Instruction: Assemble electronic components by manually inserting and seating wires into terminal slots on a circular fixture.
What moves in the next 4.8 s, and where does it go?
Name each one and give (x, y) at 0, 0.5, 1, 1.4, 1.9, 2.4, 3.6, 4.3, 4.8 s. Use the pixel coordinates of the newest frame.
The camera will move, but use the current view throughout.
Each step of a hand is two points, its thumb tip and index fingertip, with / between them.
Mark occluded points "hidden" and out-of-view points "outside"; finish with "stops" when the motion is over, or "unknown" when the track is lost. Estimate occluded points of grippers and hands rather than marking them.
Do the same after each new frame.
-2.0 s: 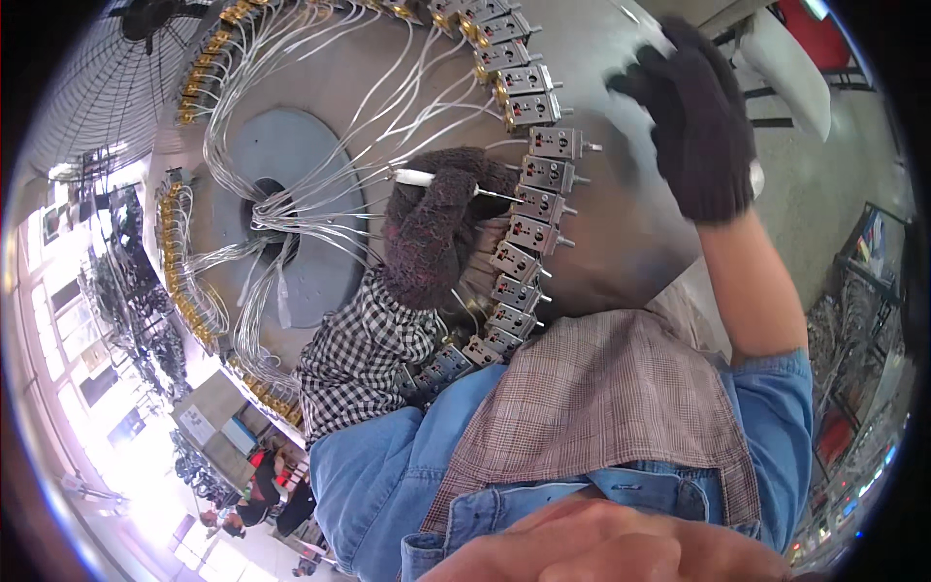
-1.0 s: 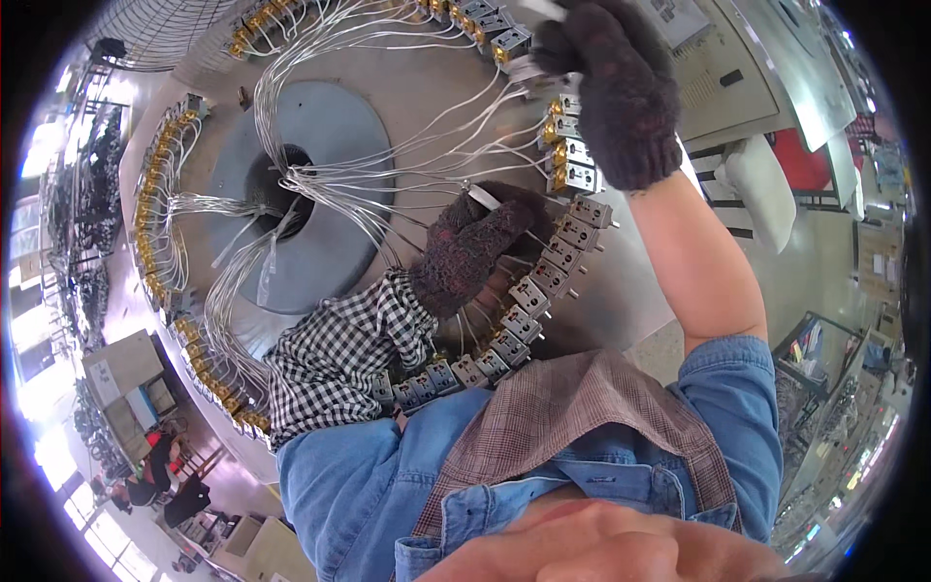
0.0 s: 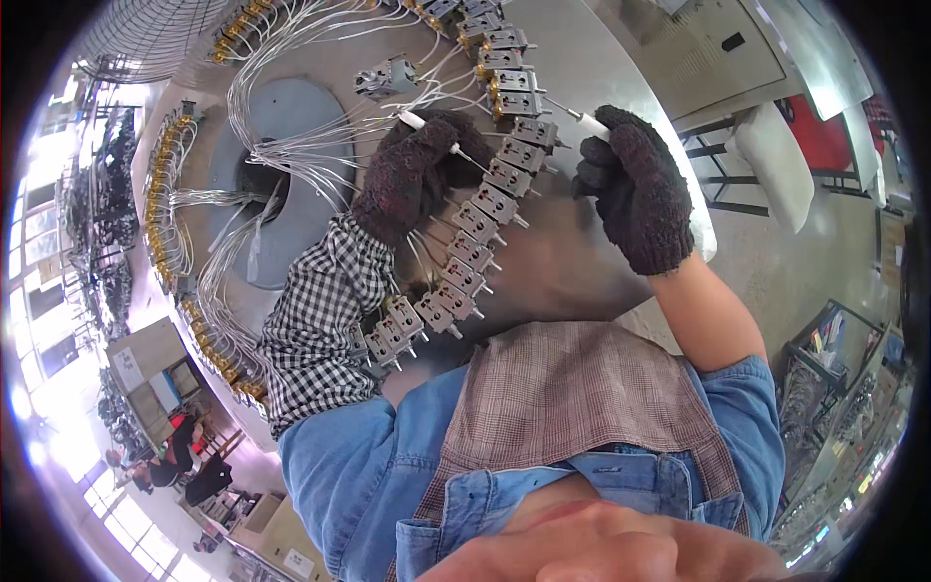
white-handled screwdriver with metal end cap: (431, 132) (366, 76) (432, 58) (431, 82) (439, 100) (432, 104) (429, 99) stops
white-handled screwdriver: (594, 127) (571, 102) (601, 114) (602, 129) (606, 136) (607, 131) (604, 132) (603, 123) (599, 126)
metal thermostat with wire: (495, 202) (440, 104) (514, 90) (522, 114) (536, 117) (533, 116) (528, 117) stops
metal thermostat with wire: (476, 223) (430, 124) (525, 133) stops
metal thermostat with wire: (470, 250) (436, 150) (534, 160) stops
metal thermostat with wire: (463, 276) (438, 178) (534, 201) stops
metal thermostat with wire: (452, 300) (438, 204) (534, 233) stops
metal thermostat with wire: (435, 311) (427, 225) (521, 251) stops
left hand: (438, 117)/(467, 124) (371, 65)/(389, 60) (442, 49)/(468, 52) (439, 73)/(461, 61) (451, 84)/(472, 81) (448, 87)/(465, 82) (442, 87)/(462, 80) stops
right hand: (626, 134)/(599, 117) (603, 103)/(577, 95) (632, 120)/(612, 108) (632, 127)/(612, 118) (633, 134)/(615, 126) (633, 121)/(619, 107) (634, 119)/(615, 106) (641, 107)/(622, 91) (630, 105)/(611, 96)

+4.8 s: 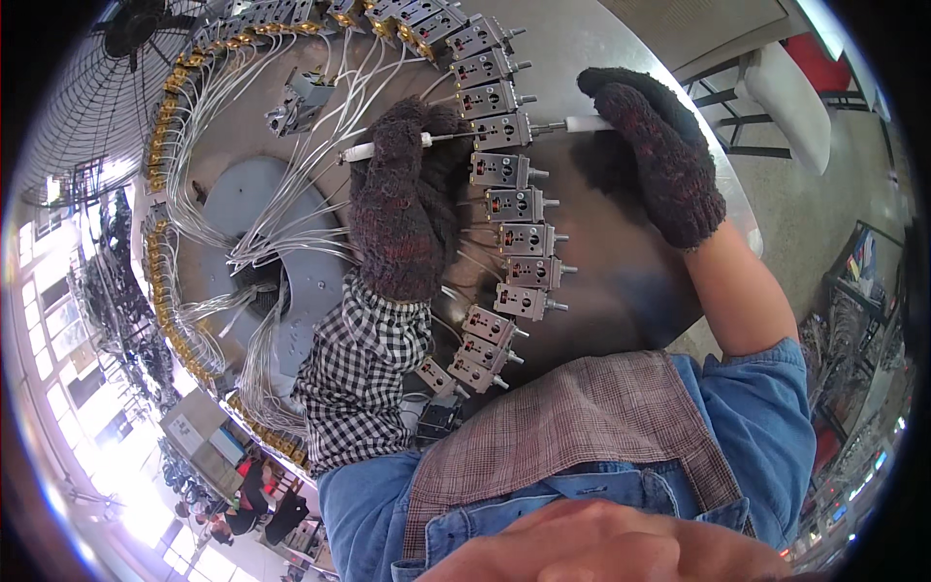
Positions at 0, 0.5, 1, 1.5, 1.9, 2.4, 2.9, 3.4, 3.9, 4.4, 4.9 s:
white-handled screwdriver with metal end cap: (391, 145) (399, 145) (403, 159) (401, 154) (403, 152) (403, 153) (403, 150) (395, 151) (405, 177) stops
white-handled screwdriver: (585, 124) (606, 133) (588, 172) (586, 170) (591, 168) (589, 164) (591, 165) (584, 161) (613, 186) (571, 178) (569, 171)
metal thermostat with wire: (500, 131) (508, 128) (493, 109) stops
metal thermostat with wire: (499, 170) (499, 170) (517, 161) (513, 156) (513, 156) (511, 156) (513, 154) (506, 153) (492, 143) stops
metal thermostat with wire: (515, 205) (515, 205) (515, 205) (515, 205) (515, 205) (515, 205) (515, 205) (515, 205) (534, 185) (504, 175) (502, 173)
left hand: (399, 128)/(424, 111) (405, 129)/(427, 108) (412, 144)/(433, 123) (409, 135)/(433, 119) (413, 136)/(435, 114) (415, 134)/(437, 118) (414, 135)/(434, 115) (401, 136)/(429, 117) (416, 158)/(438, 136) (406, 167)/(431, 145) (411, 158)/(438, 147)
right hand: (613, 94)/(589, 84) (636, 126)/(617, 100) (621, 168)/(609, 137) (617, 165)/(603, 142) (620, 160)/(605, 135) (622, 148)/(597, 133) (621, 157)/(600, 141) (615, 142)/(592, 131) (644, 177)/(625, 149) (598, 168)/(583, 142) (593, 155)/(573, 143)

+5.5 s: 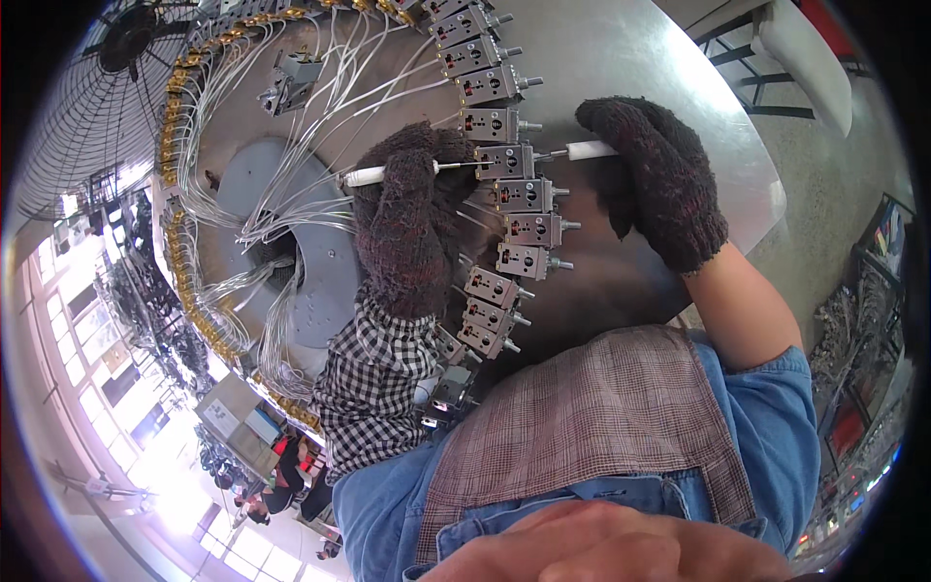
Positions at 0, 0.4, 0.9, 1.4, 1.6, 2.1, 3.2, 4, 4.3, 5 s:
white-handled screwdriver with metal end cap: (396, 172) (390, 172) (393, 171) (392, 171) (390, 171) (380, 194) (390, 196) stops
white-handled screwdriver: (585, 150) (583, 149) (584, 148) (583, 149) (583, 149) (616, 182) (581, 185) stops
metal thermostat with wire: (524, 195) (524, 195) (524, 195) (524, 195) (524, 195) (521, 188) (502, 186) stops
left hand: (411, 152)/(432, 133) (396, 159)/(416, 129) (403, 154)/(425, 128) (401, 153)/(421, 130) (399, 155)/(419, 128) (380, 184)/(400, 148) (400, 181)/(441, 162) (415, 176)/(444, 159) (417, 177)/(440, 157) (401, 176)/(428, 153)
right hand: (613, 120)/(587, 120) (613, 128)/(589, 110) (617, 127)/(590, 112) (608, 115)/(586, 123) (613, 123)/(587, 117) (646, 170)/(625, 140) (614, 173)/(596, 144) (611, 176)/(588, 153) (614, 153)/(590, 153) (616, 164)/(591, 149)

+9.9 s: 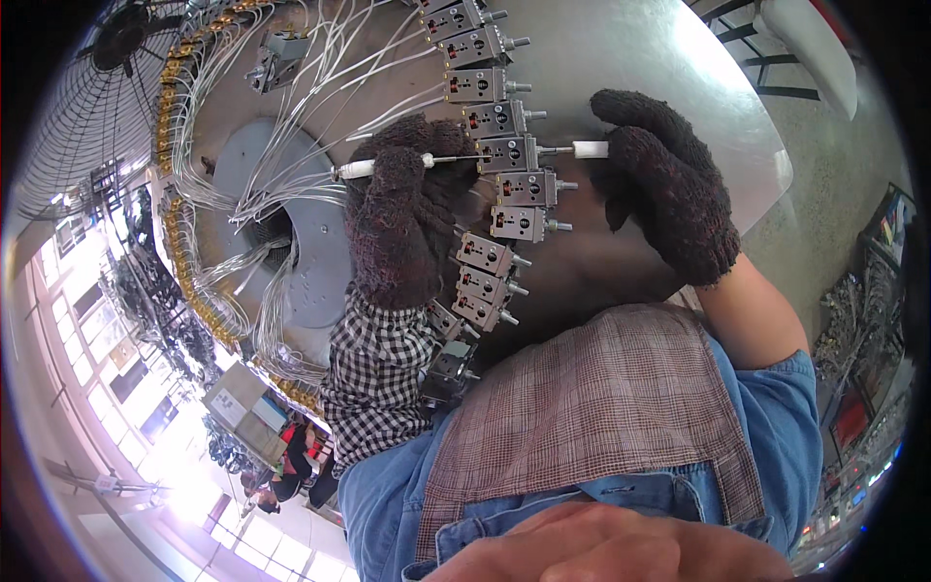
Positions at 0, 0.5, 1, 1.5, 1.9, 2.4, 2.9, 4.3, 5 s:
white-handled screwdriver with metal end cap: (388, 166) (393, 201) (410, 191) (419, 191) (416, 186) (416, 187) (419, 184) (416, 213) (427, 199)
white-handled screwdriver: (592, 150) (615, 184) (615, 184) (623, 183) (620, 184) (620, 185) (620, 183) (621, 214) (618, 218)
metal thermostat with wire: (506, 154) (492, 74) stops
metal thermostat with wire: (527, 188) (522, 186) (529, 186) (533, 187) (532, 187) (532, 186) (532, 186) (549, 178) (549, 178)
left hand: (391, 154)/(426, 130) (394, 196)/(429, 162) (414, 185)/(448, 154) (423, 177)/(463, 153) (434, 170)/(466, 151) (419, 176)/(456, 149) (428, 169)/(467, 150) (419, 196)/(484, 190) (434, 174)/(492, 179)
right hand: (625, 134)/(601, 111) (648, 179)/(627, 143) (649, 186)/(633, 142) (653, 176)/(631, 148) (656, 169)/(637, 141) (657, 171)/(633, 139) (653, 169)/(636, 135) (650, 213)/(645, 164) (638, 226)/(639, 180)

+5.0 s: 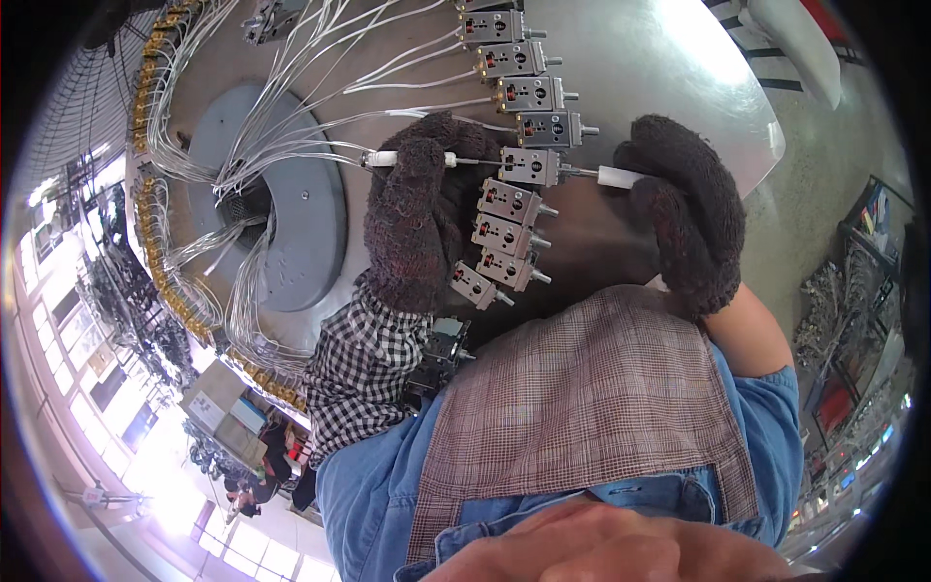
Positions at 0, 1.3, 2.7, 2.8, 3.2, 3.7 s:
white-handled screwdriver: (617, 178) (615, 176) (618, 172) (619, 172) (616, 170) (645, 166)
left hand: (424, 131)/(483, 139) (421, 133)/(469, 127) (431, 136)/(476, 127) (426, 135)/(473, 125) (426, 135)/(475, 138) (407, 136)/(455, 120)
right hand: (637, 185)/(637, 139) (640, 182)/(636, 132) (642, 176)/(640, 129) (642, 175)/(641, 129) (647, 163)/(638, 124) (674, 169)/(650, 122)

